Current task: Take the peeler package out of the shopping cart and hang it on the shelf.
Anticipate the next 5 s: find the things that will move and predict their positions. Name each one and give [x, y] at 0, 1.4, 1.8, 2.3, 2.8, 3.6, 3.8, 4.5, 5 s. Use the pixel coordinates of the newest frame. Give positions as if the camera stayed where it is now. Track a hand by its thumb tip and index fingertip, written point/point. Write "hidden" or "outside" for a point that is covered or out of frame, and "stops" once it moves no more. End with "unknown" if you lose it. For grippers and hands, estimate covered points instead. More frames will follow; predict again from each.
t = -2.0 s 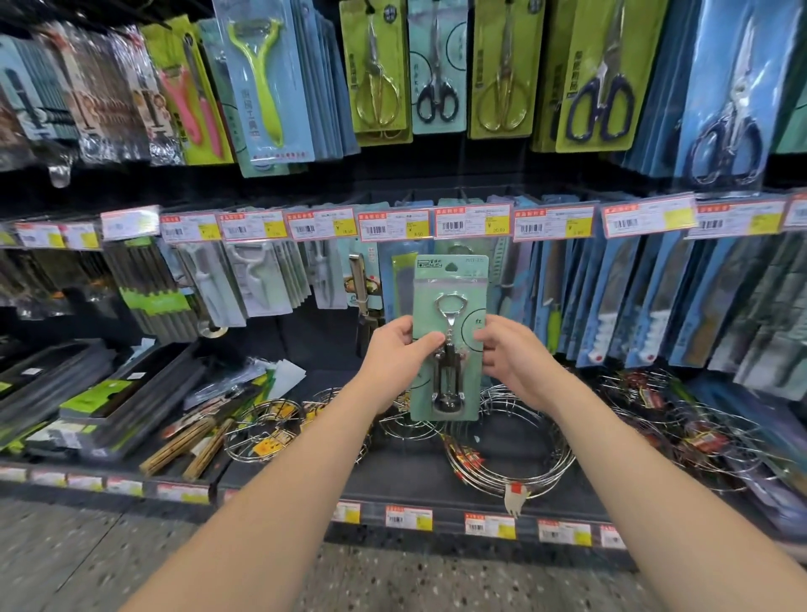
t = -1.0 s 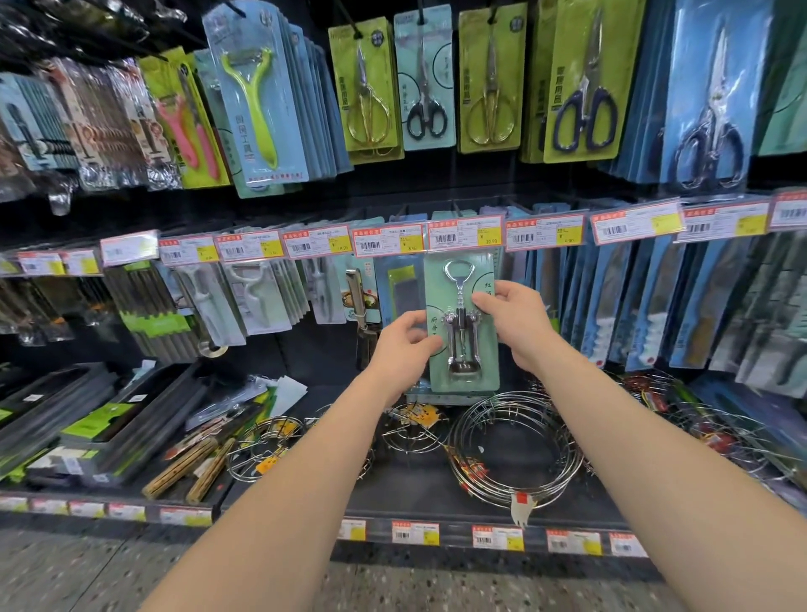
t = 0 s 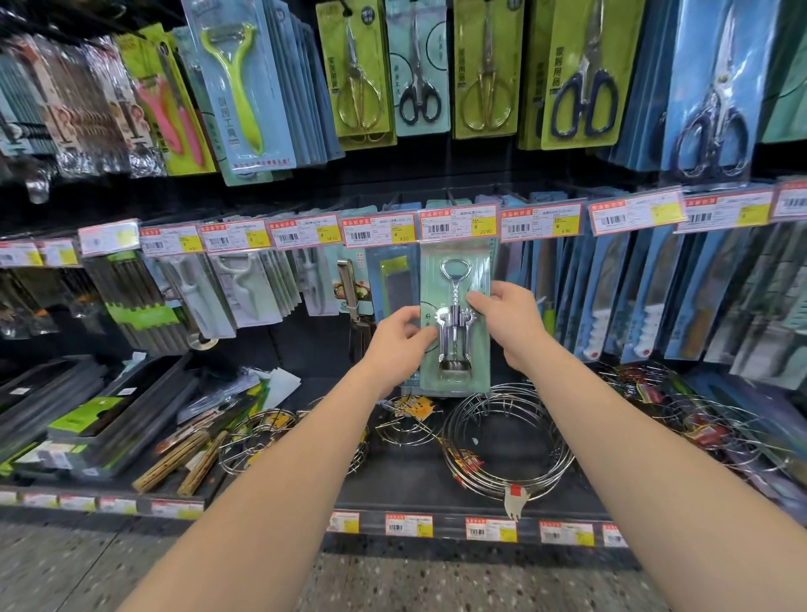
left hand: [434, 327]/[433, 315] outside unknown
right hand: [468, 292]/[470, 290] outside unknown

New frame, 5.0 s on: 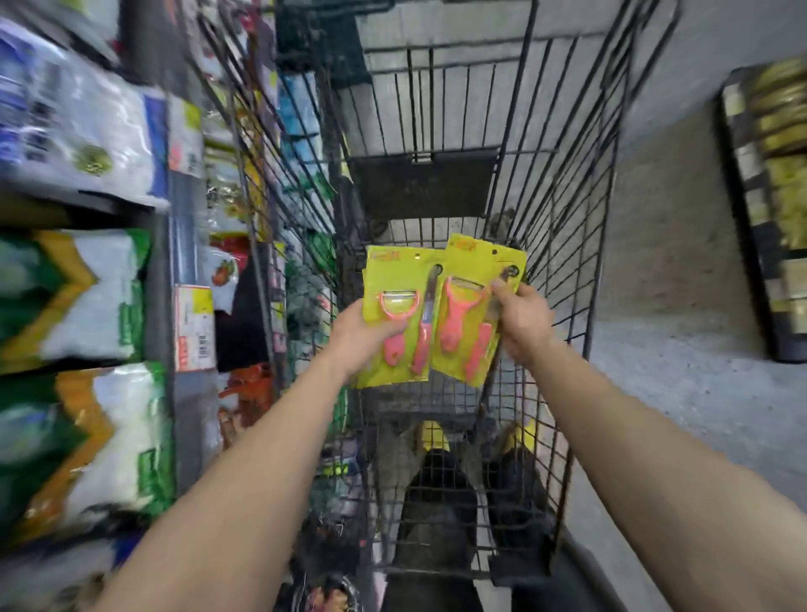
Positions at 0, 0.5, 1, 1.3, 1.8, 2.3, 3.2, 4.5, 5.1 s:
pink peeler and knife package: [401, 315] [338, 332] outside hidden hidden hidden hidden outside outside
pink peeler and knife package: [477, 309] [487, 278] outside hidden hidden hidden hidden hidden hidden
left hand: [409, 322]/[393, 310] [364, 352]/[319, 323] unknown
right hand: [490, 285]/[488, 291] [499, 234]/[499, 241] unknown

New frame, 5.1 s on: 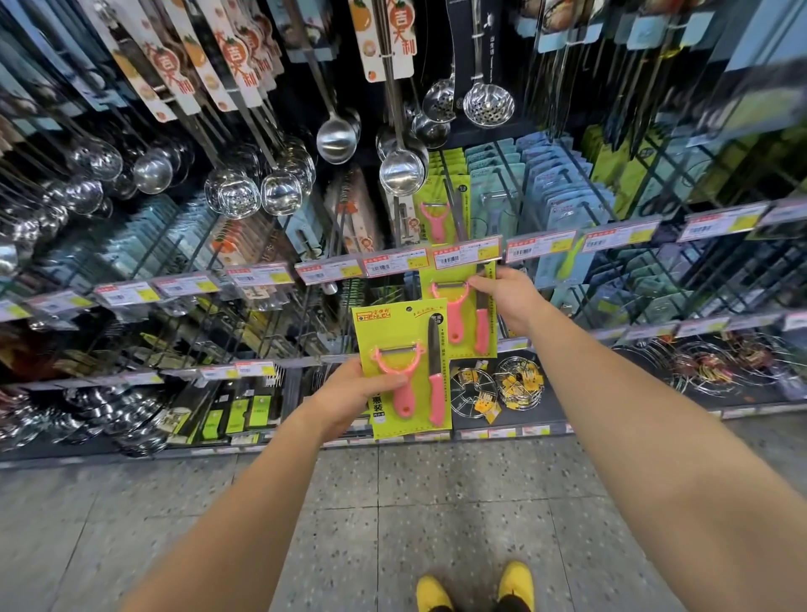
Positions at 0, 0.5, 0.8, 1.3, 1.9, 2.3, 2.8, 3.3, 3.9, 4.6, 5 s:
pink peeler and knife package: [403, 368] [407, 362] [425, 363] [470, 339] [466, 331] [465, 313] [460, 312] [466, 311] stops
pink peeler and knife package: [460, 307] [459, 284] [448, 227] stops
left hand: [408, 377]/[411, 372] [410, 372]/[414, 364] [427, 370]/[430, 363] [461, 364]/[457, 359] [444, 358]/[441, 357] [439, 336]/[437, 335] [436, 334]/[436, 332] [442, 338]/[442, 336] stops
right hand: [468, 283]/[468, 283] [466, 268]/[471, 273] [484, 302]/[482, 292] [481, 319]/[476, 313] [476, 307]/[471, 304] [475, 287]/[469, 281] [469, 282]/[467, 273] [473, 285]/[470, 277] [473, 270]/[466, 269] [469, 272]/[471, 275] [470, 275]/[472, 282]

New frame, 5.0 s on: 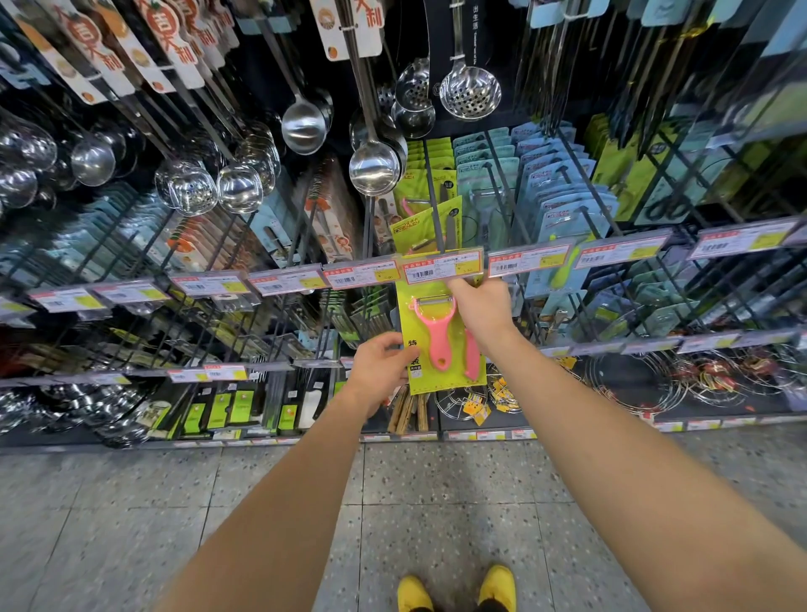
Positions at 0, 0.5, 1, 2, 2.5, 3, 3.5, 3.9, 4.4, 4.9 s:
pink peeler and knife package: [441, 331] [439, 328] [419, 298] [467, 285] hidden hidden hidden hidden hidden hidden
left hand: [417, 350]/[418, 348] [418, 351]/[418, 349] [409, 322]/[380, 319] outside outside outside outside outside outside outside
right hand: [449, 287]/[451, 296] [447, 283]/[447, 288] [442, 279]/[447, 289] outside outside outside outside outside outside outside

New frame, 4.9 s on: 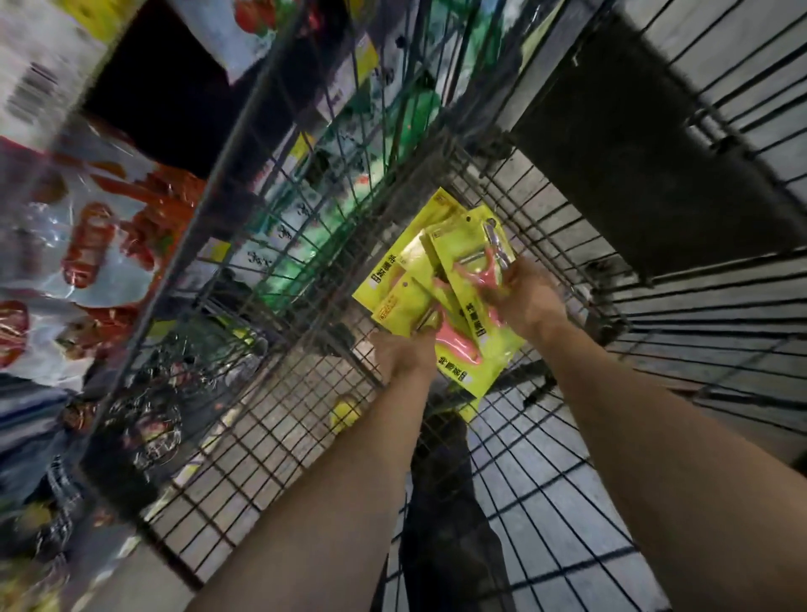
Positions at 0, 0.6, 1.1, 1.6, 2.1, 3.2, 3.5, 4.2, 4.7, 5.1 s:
pink peeler and knife package: [441, 337] [388, 343] [335, 367] outside hidden hidden hidden outside outside outside
pink peeler and knife package: [478, 278] [479, 303] [472, 340] [415, 504] hidden hidden outside outside outside outside
left hand: [435, 324]/[386, 339] [375, 324]/[344, 322] [324, 343]/[314, 344] outside unknown
right hand: [472, 288]/[500, 283] [480, 316]/[496, 282] [479, 359]/[490, 352] outside/[423, 610] unknown

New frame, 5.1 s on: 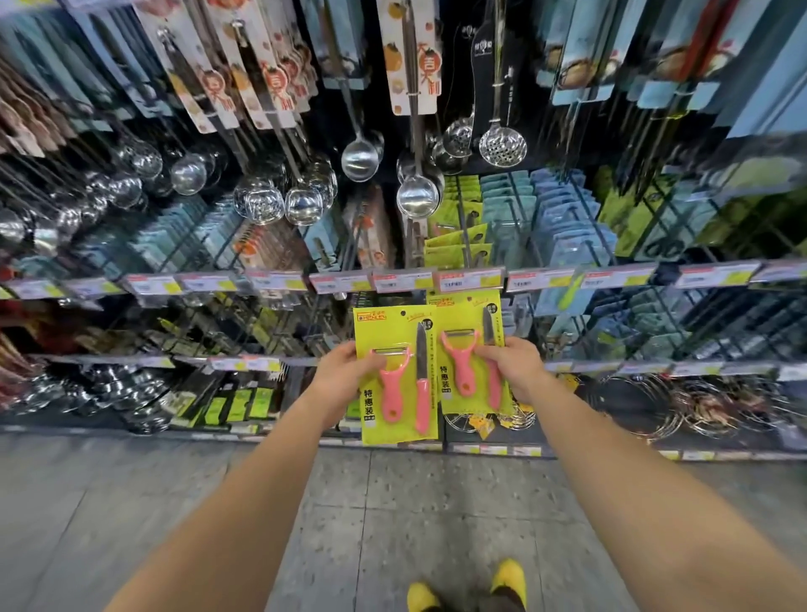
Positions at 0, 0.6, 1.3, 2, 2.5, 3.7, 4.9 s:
pink peeler and knife package: [396, 374] [402, 375] [406, 377] [411, 380] [410, 384] [415, 386] [463, 352]
pink peeler and knife package: [470, 352] [466, 341] [473, 330] [471, 339] [470, 343] [466, 306] [458, 255]
left hand: [390, 360]/[387, 351] [398, 359]/[391, 351] [398, 361]/[393, 354] [407, 364]/[401, 358] [401, 372]/[396, 363] [403, 375]/[403, 365] [447, 371]/[446, 363]
right hand: [473, 353]/[480, 355] [472, 340]/[475, 337] [477, 334]/[482, 329] [476, 338]/[481, 334] [472, 341]/[474, 335] [466, 301]/[477, 310] [485, 345]/[484, 335]

